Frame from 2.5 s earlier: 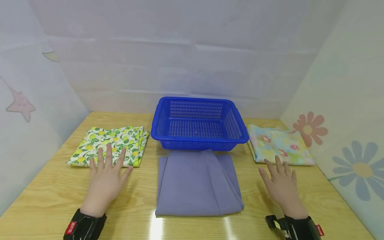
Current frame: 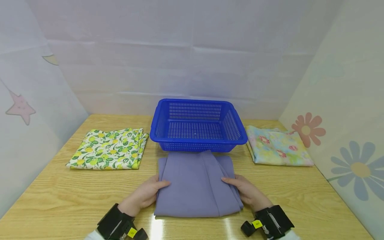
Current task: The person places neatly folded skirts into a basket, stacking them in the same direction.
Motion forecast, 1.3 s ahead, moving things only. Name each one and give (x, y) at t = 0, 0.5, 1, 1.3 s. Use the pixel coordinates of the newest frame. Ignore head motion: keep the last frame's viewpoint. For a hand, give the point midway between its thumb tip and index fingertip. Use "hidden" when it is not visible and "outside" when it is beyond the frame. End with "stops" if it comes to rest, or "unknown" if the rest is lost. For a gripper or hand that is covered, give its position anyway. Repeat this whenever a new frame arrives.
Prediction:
folded purple skirt: (197, 185) (196, 186) (199, 177) (200, 159)
left hand: (174, 178) (174, 178) (173, 168) (173, 151)
right hand: (225, 178) (222, 181) (228, 171) (232, 152)

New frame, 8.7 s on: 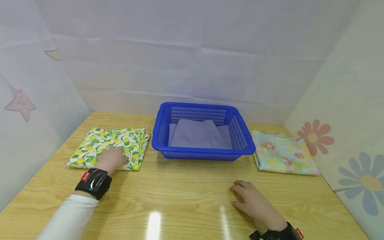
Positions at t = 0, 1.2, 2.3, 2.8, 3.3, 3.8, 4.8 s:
folded lemon-print skirt: (110, 149) (110, 160) (134, 190) (156, 196) (175, 195) (188, 193) (194, 191)
left hand: (127, 156) (129, 165) (154, 204) (176, 212) (195, 209) (208, 207) (174, 177)
right hand: (235, 199) (235, 199) (235, 199) (235, 199) (231, 198) (231, 197) (236, 184)

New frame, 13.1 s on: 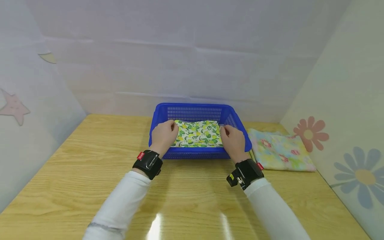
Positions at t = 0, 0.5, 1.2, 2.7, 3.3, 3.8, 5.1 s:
folded pastel floral skirt: (281, 151) (281, 151) (281, 151) (281, 151) (281, 151) (281, 151) (283, 159)
left hand: (178, 129) (186, 144) (189, 177) (179, 204) stops
right hand: (227, 132) (221, 142) (224, 181) (232, 197) (255, 168) (269, 165) (268, 171)

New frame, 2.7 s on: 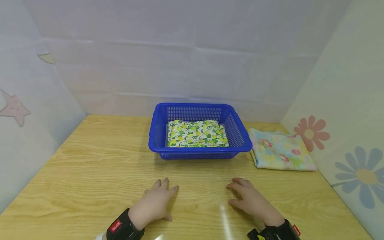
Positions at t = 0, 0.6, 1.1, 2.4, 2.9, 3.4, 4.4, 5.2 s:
folded pastel floral skirt: (281, 150) (281, 150) (282, 150) (284, 159) (284, 172) (278, 187) (230, 193) (214, 191)
right hand: (232, 197) (255, 168) (269, 164) (268, 171) (267, 186) (264, 208) (215, 219) (194, 209)

